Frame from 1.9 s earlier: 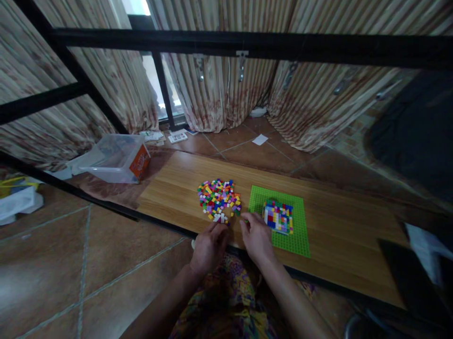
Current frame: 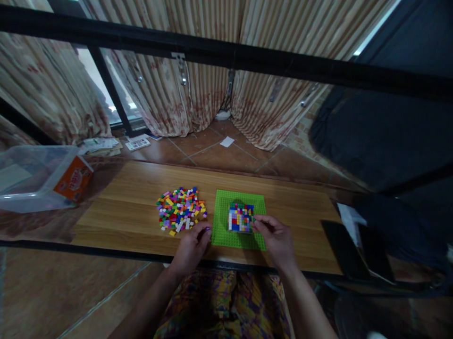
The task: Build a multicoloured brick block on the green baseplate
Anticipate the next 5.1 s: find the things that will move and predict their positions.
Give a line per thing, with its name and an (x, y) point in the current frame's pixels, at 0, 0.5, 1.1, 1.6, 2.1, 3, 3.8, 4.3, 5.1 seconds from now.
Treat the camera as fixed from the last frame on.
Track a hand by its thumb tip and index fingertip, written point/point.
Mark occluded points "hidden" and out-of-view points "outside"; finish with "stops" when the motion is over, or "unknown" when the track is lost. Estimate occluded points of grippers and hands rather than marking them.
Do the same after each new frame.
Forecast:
small green brick: (253, 219) (253, 207) (251, 204) (255, 206) (250, 207) (209, 231) (214, 229) (241, 229) (256, 213)
right hand: (254, 221)/(253, 218) (254, 208)/(253, 206) (250, 206)/(253, 204) (254, 206)/(256, 205) (251, 206)/(250, 207) (214, 233)/(211, 228) (216, 230)/(214, 229) (250, 228)/(249, 226) (257, 212)/(257, 211)

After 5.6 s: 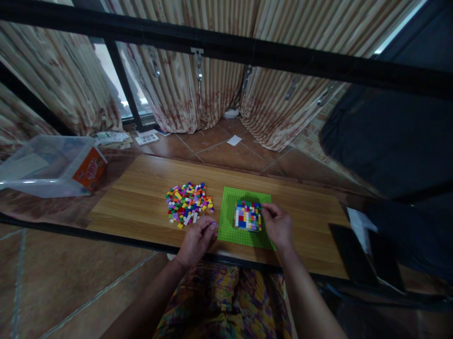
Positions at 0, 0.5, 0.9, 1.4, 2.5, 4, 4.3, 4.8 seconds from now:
small violet brick: (214, 225) (214, 225) (214, 225) (215, 226) hidden (263, 215) (258, 210) (258, 208)
right hand: (263, 209)/(260, 207) (262, 209)/(261, 208) (260, 207)/(261, 206) (267, 205)/(263, 208) (274, 205)/(266, 206) (264, 217)/(262, 216) (260, 211)/(257, 211) (258, 211)/(257, 208)

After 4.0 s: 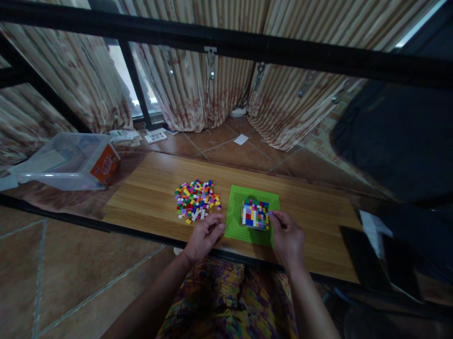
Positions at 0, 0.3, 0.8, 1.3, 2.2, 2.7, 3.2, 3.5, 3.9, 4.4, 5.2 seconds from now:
small violet brick: (270, 214) (265, 209) (265, 207) (265, 204) hidden hidden hidden hidden hidden hidden hidden
small dark purple brick: hidden hidden hidden hidden hidden (216, 207) (222, 205) (217, 218) (219, 217) (277, 215) (269, 208)
left hand: (225, 226)/(225, 220) (225, 226)/(225, 220) (225, 226)/(225, 220) (225, 226)/(226, 220) (227, 233)/(228, 232) (225, 241)/(227, 242) (222, 229)/(224, 231) (221, 226)/(225, 219) (221, 221)/(225, 225) stops
right hand: (271, 216)/(269, 214) (268, 209)/(264, 209) (266, 209)/(265, 207) (266, 203)/(265, 202) (247, 208)/(242, 205) (216, 207)/(219, 208) (221, 208)/(220, 208) (218, 221)/(217, 220) (222, 218)/(221, 219) (275, 213)/(276, 213) (268, 209)/(269, 209)

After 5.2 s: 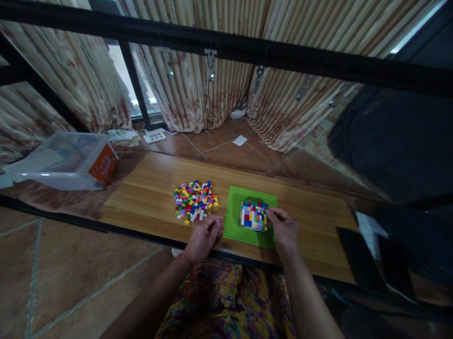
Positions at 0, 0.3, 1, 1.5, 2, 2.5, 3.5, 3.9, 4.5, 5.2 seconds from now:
small pink brick: (218, 221) (218, 223) (217, 223) (217, 222) (219, 223) (230, 223) (263, 211) (262, 211) hidden hidden
left hand: (221, 223)/(224, 223) (221, 223)/(224, 225) (221, 223)/(224, 224) (220, 222)/(224, 220) (221, 225)/(225, 215) (223, 230)/(228, 226) (223, 229)/(227, 230) (224, 230)/(229, 227) (182, 231)/(184, 222) (184, 216)/(186, 208)
right hand: (266, 210)/(267, 210) (270, 208)/(269, 210) (266, 206)/(266, 208) (276, 212)/(273, 215) (227, 224)/(220, 219) (232, 224)/(228, 224) (262, 211)/(266, 210) (260, 211)/(266, 210) (213, 229)/(215, 217) (210, 217)/(206, 218)

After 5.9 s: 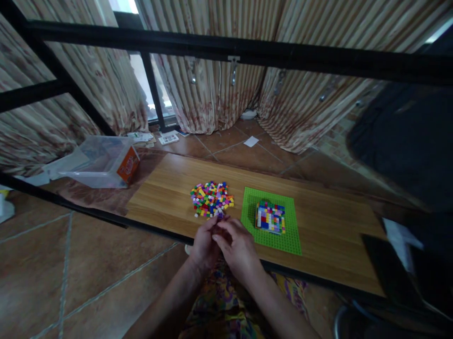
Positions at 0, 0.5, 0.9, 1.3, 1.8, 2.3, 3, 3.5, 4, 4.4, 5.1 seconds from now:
lilac square brick: (219, 216) (241, 230) (252, 235) (266, 235) (287, 216) (284, 214) stops
long white brick: (220, 213) (220, 213) (220, 213) (220, 213) (220, 213) (220, 213) (220, 213) (220, 213) (220, 213) (224, 212) (285, 225)
handful of yellow, red and purple bricks: hidden hidden hidden hidden hidden hidden (241, 227) (228, 236) hidden hidden (227, 223)
left hand: (219, 216)/(227, 219) (241, 233)/(240, 234) (252, 233)/(250, 241) (257, 229)/(255, 245) (244, 219)/(240, 225) (245, 220)/(241, 227) (245, 221)/(241, 227) (233, 226)/(233, 232) (216, 231)/(218, 233) (217, 227)/(220, 227) (232, 214)/(232, 216)
right hand: (218, 233)/(215, 228) (244, 232)/(237, 224) (257, 237)/(247, 231) (267, 240)/(259, 234) (287, 218)/(284, 213) (286, 214)/(286, 209) (283, 209)/(282, 207) (297, 217)/(292, 214) (226, 218)/(224, 218) (228, 214)/(226, 218) (289, 229)/(286, 226)

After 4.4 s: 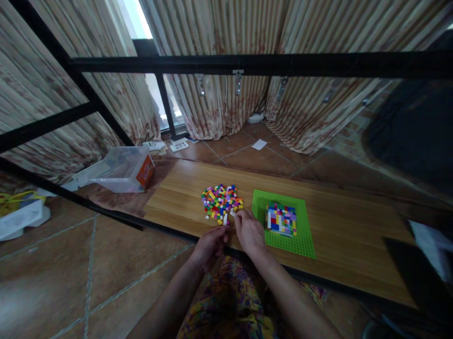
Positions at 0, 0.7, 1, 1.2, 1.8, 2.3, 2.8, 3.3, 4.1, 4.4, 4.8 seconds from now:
long white brick: (233, 214) (296, 226) (296, 220) (292, 220) stops
left hand: (227, 227)/(230, 228) (241, 215)/(242, 217) (243, 217)/(242, 220) (243, 217)/(242, 219) (243, 218)/(242, 219) (243, 218)/(242, 219) (243, 217)/(242, 220) (243, 218)/(242, 220) (243, 217)/(242, 219) (243, 217)/(242, 220) (240, 217)/(245, 218)
right hand: (237, 215)/(235, 219) (300, 230)/(297, 227) (301, 223)/(297, 222) (299, 223)/(294, 221) (296, 221)/(293, 219) (296, 222)/(293, 222) (290, 220)/(286, 219) (293, 220)/(292, 223) (288, 221)/(286, 218) (288, 224)/(285, 217) (293, 230)/(290, 218)

